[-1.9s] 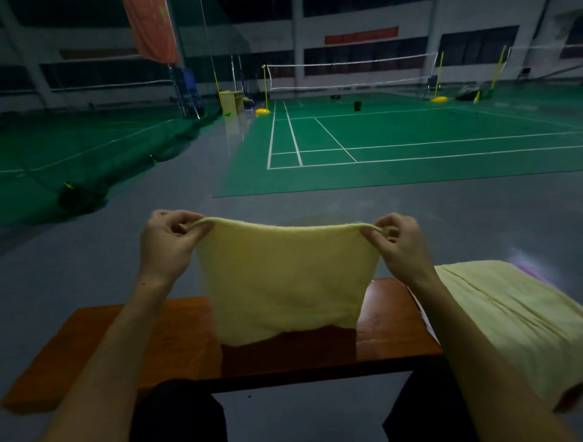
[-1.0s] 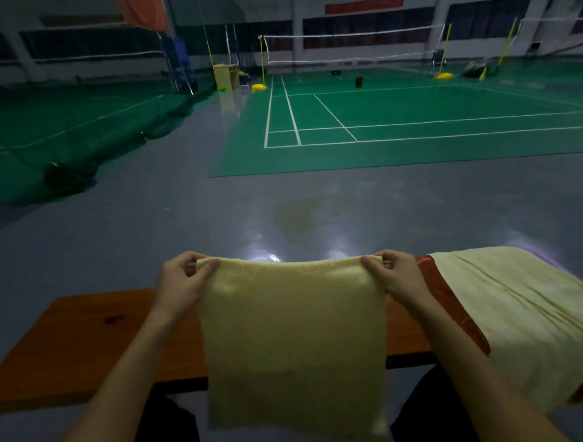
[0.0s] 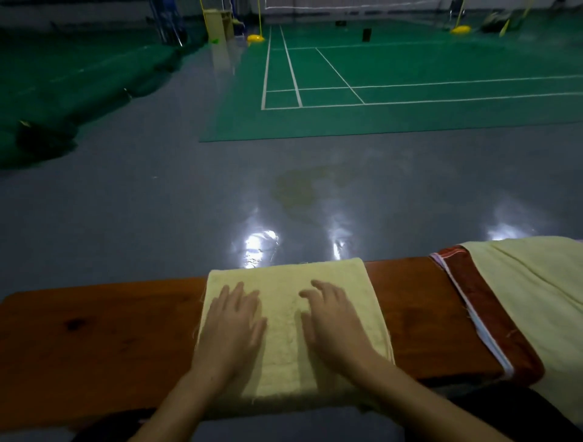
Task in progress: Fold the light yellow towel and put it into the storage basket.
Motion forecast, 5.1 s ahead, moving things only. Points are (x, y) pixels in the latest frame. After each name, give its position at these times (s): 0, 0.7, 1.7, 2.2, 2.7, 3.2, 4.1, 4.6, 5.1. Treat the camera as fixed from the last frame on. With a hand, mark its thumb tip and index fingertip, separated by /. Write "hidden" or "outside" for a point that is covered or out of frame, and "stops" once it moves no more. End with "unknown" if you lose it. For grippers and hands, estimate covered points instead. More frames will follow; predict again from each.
light yellow towel: (290, 333) (290, 333) (281, 335) (288, 341) (287, 345) (296, 341) (291, 337) (293, 356) (336, 400)
left hand: (262, 314)/(255, 290) (260, 329)/(252, 301) (348, 309)/(360, 310) (332, 325)/(354, 304) (317, 311)/(322, 312) (304, 297)/(308, 297) (287, 298)/(277, 294) (286, 263)/(261, 254) (261, 223)/(255, 214)
right hand: (304, 310)/(302, 292) (366, 338)/(388, 309) (345, 330)/(352, 306) (359, 354)/(349, 337) (362, 369)/(357, 363) (347, 310)/(345, 305) (342, 286)/(340, 277) (349, 259)/(352, 247) (363, 221)/(368, 214)

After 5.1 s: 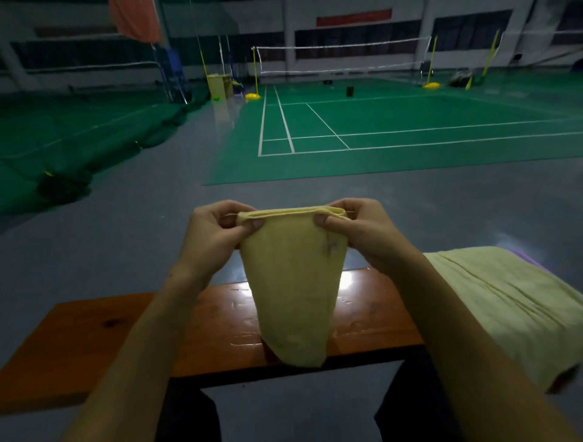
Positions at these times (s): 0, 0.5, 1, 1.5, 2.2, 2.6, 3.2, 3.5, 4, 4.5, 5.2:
light yellow towel: (293, 281) (304, 325) (290, 314) (283, 309) (283, 309) (283, 309) (284, 310) (283, 305) (282, 299) (288, 326) (290, 326)
left hand: (260, 219)/(256, 216) (263, 243)/(263, 252) (257, 271)/(256, 277) (250, 267)/(250, 258) (280, 331)/(274, 309) (272, 339)/(263, 320) (260, 352)/(260, 341) (262, 337)/(260, 332) (256, 323)/(254, 316) (262, 327)/(264, 317) (262, 299)/(261, 300)
right hand: (317, 218)/(320, 215) (329, 249)/(335, 253) (299, 271)/(310, 275) (305, 267)/(307, 255) (285, 333)/(287, 306) (310, 326)/(307, 302) (318, 342)/(314, 330) (311, 333)/(314, 325) (312, 309)/(315, 312) (312, 304)/(307, 320) (311, 292)/(313, 297)

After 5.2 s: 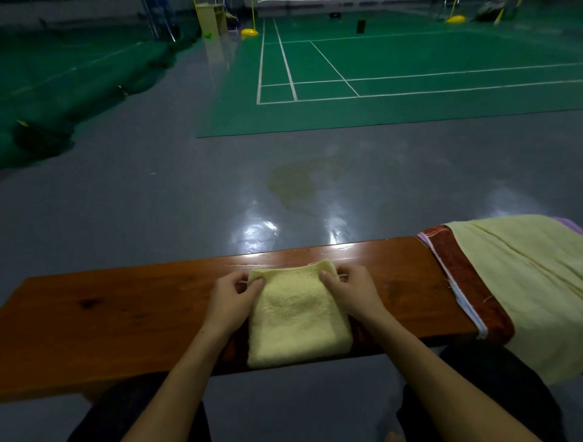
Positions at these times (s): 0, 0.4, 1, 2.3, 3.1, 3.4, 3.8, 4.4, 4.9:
light yellow towel: (297, 315) (294, 312) (293, 310) (290, 294) (290, 314) (291, 311) (291, 311) (278, 335) (252, 293)
left hand: (263, 281)/(262, 283) (259, 282)/(250, 276) (285, 312)/(267, 281) (260, 326)/(265, 311) (254, 299)/(241, 295) (283, 321)/(282, 292) (269, 309)/(260, 283) (266, 307)/(246, 310) (235, 269)/(227, 263)
right hand: (322, 272)/(324, 278) (318, 270)/(331, 267) (299, 310)/(308, 273) (322, 317)/(321, 303) (325, 289)/(341, 291) (287, 330)/(288, 292) (308, 308)/(310, 288) (283, 326)/(309, 320) (260, 307)/(265, 291)

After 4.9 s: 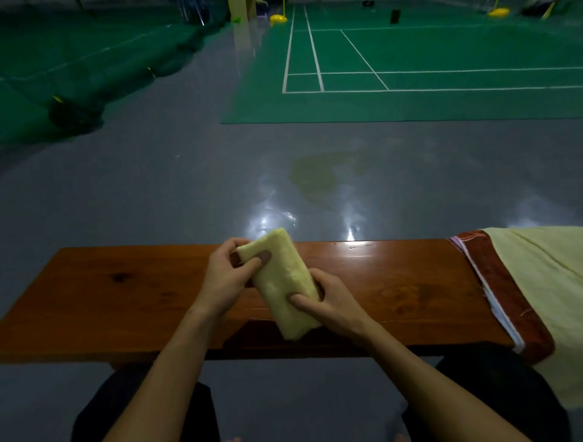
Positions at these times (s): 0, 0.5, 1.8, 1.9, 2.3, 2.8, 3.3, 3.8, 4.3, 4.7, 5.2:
light yellow towel: (282, 283) (136, 298) outside outside outside outside hidden hidden hidden hidden hidden
light yellow towel: (548, 293) (548, 293) (548, 293) (548, 293) (548, 293) (548, 293) (548, 293) (548, 293) (548, 293) (548, 293) (565, 309)
left hand: (266, 256)/(257, 250) (105, 275)/(95, 267) outside outside outside outside (29, 356)/(40, 359) (402, 276)/(403, 282) (526, 294)/(528, 298) (543, 274)/(536, 285) (534, 285)/(521, 281)
right hand: (289, 297)/(294, 281) (187, 306)/(191, 283) outside outside outside outside (118, 359)/(125, 348) (475, 298)/(476, 298) (558, 310)/(564, 308) (558, 288)/(563, 299) (564, 308)/(565, 314)

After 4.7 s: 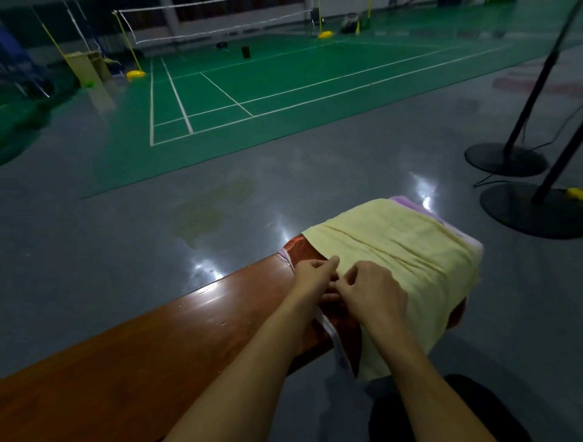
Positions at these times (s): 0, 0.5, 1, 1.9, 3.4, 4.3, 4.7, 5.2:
light yellow towel: (398, 269) (395, 269) (359, 285) (165, 391) (154, 396) (64, 437) (10, 412) outside
left hand: (335, 261)/(337, 271) (334, 273)/(324, 273) (267, 243)/(268, 243) (29, 397)/(18, 383) (41, 406)/(14, 409) outside outside outside
right hand: (337, 272)/(348, 279) (356, 284)/(362, 288) (303, 273)/(308, 267) (121, 380)/(135, 335) (216, 323)/(217, 321) (169, 291)/(167, 267) (134, 218)/(141, 186) (128, 174)/(160, 191)

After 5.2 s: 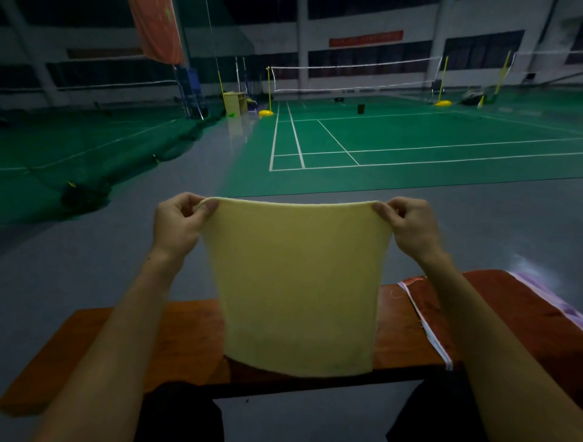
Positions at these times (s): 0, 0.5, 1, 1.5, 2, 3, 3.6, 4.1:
light yellow towel: (299, 287) (302, 303) (289, 346) (284, 343) (283, 338) (283, 338) (276, 333) (277, 337)
left hand: (216, 200)/(212, 205) (185, 206)/(185, 237) (223, 261)/(217, 279) (228, 279)/(228, 289) (269, 321)/(263, 307) (305, 333)/(307, 328) (321, 320)/(333, 307) (309, 315)/(309, 314)
right hand: (374, 201)/(378, 214) (394, 217)/(411, 255) (351, 261)/(360, 279) (332, 272)/(337, 290) (305, 318)/(307, 303) (344, 331)/(354, 342) (321, 323)/(328, 321) (326, 345)/(328, 335)

